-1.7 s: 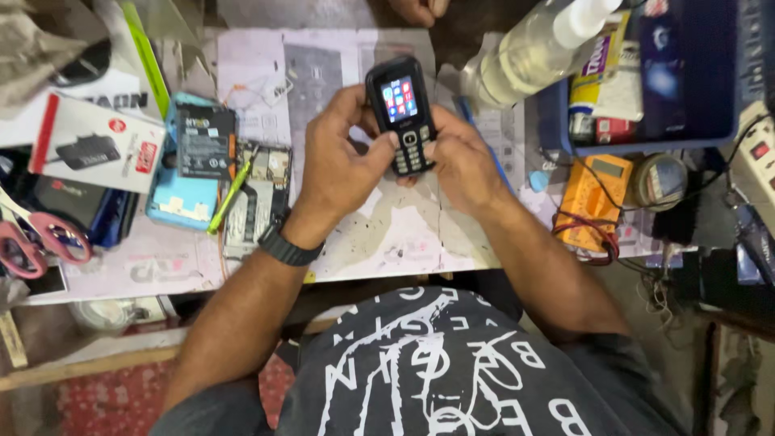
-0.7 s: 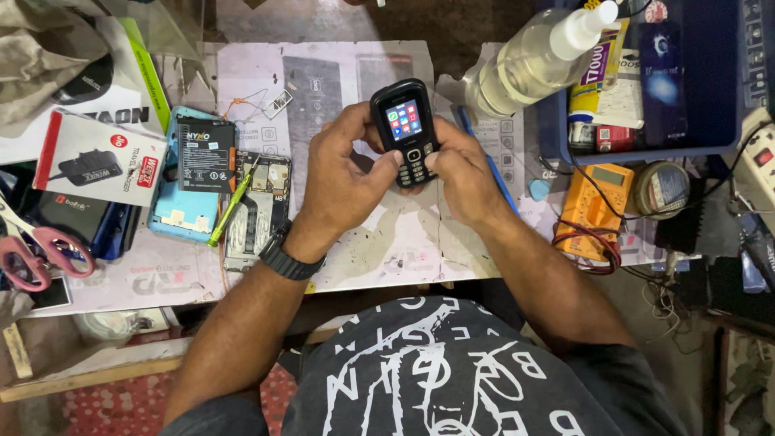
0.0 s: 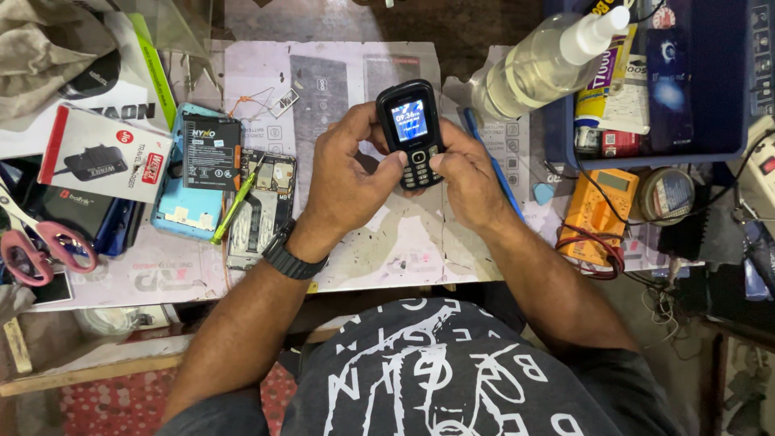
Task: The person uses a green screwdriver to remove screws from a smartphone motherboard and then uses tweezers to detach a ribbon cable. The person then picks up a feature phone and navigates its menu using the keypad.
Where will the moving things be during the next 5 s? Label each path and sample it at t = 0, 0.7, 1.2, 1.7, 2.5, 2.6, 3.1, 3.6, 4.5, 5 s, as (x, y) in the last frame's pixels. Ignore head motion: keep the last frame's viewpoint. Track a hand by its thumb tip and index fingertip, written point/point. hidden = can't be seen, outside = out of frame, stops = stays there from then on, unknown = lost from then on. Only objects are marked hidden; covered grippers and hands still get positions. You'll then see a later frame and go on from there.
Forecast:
black feature phone: (413, 134) (414, 135) (414, 138) (414, 141) (413, 141) (412, 140) (413, 140) (412, 132) (376, 95) (384, 99)
left hand: (399, 156)/(395, 109) (399, 159)/(396, 112) (400, 159)/(396, 112) (399, 161)/(397, 112) (390, 137)/(397, 121) (395, 137)/(397, 119) (396, 140)/(399, 121) (397, 148)/(394, 118) (378, 112)/(360, 105) (390, 112)/(369, 102)
right hand: (440, 162)/(408, 137) (438, 165)/(409, 140) (440, 167)/(417, 144) (435, 167)/(415, 149) (434, 166)/(410, 146) (431, 160)/(410, 145) (430, 136)/(406, 138) (425, 130)/(404, 137) (387, 73)/(370, 93) (390, 71)/(377, 94)

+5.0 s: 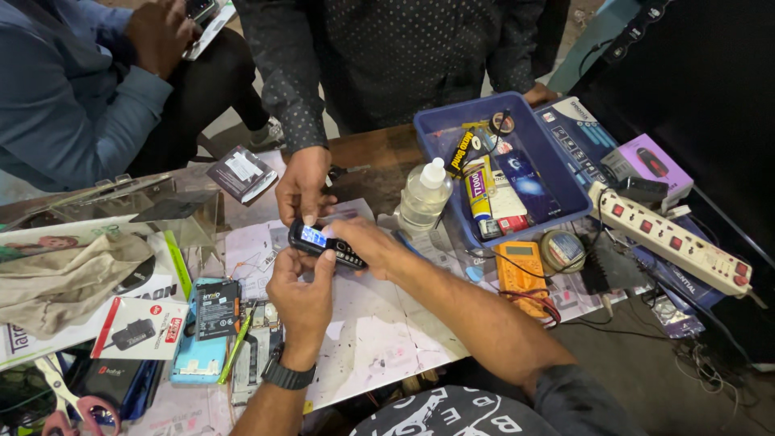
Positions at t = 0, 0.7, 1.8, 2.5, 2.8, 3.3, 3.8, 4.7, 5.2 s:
black feature phone: (327, 246) (341, 262) stops
left hand: (328, 251)/(315, 249) (326, 277)/(324, 252) (338, 280)/(327, 248) stops
right hand: (329, 229)/(325, 245) (360, 275)/(341, 261) (362, 279)/(349, 265) (359, 276)/(348, 266) (364, 278)/(350, 267) (362, 281)/(349, 267) stops

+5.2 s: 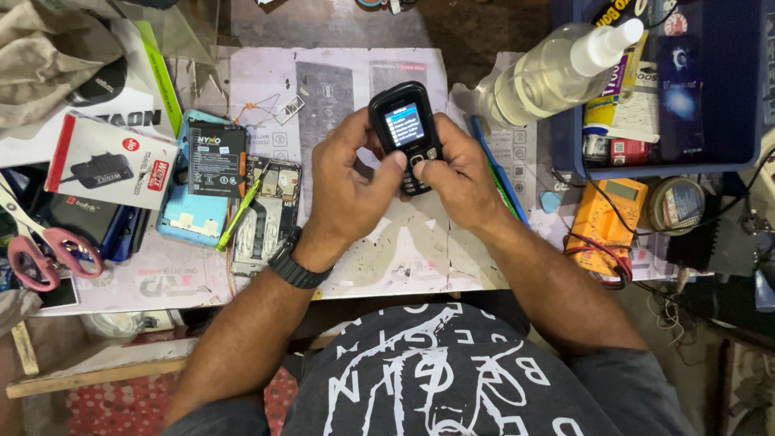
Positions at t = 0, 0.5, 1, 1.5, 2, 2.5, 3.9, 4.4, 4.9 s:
left hand: (396, 154)/(392, 110) (378, 132)/(386, 121) (379, 135)/(385, 125) (377, 135)/(386, 121) (379, 136)/(387, 121) (379, 137)/(387, 121) (379, 142)/(388, 124) stops

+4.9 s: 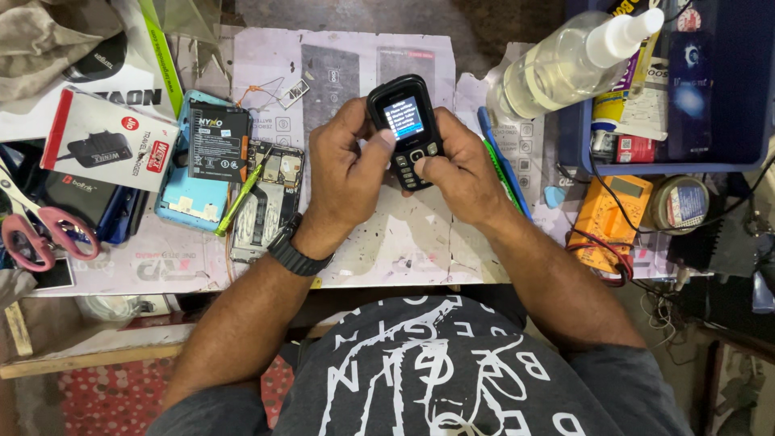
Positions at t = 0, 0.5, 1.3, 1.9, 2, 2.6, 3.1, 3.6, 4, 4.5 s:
left hand: (387, 132)/(392, 109) (391, 130)/(393, 93) (390, 134)/(394, 89) (390, 136)/(394, 90) (393, 140)/(395, 91) (400, 147)/(396, 85) stops
right hand: (426, 165)/(409, 141) (427, 162)/(407, 132) (427, 160)/(409, 132) (428, 162)/(409, 132) (430, 158)/(409, 130) (438, 151)/(408, 122) (431, 154)/(411, 127) (427, 150)/(410, 127) stops

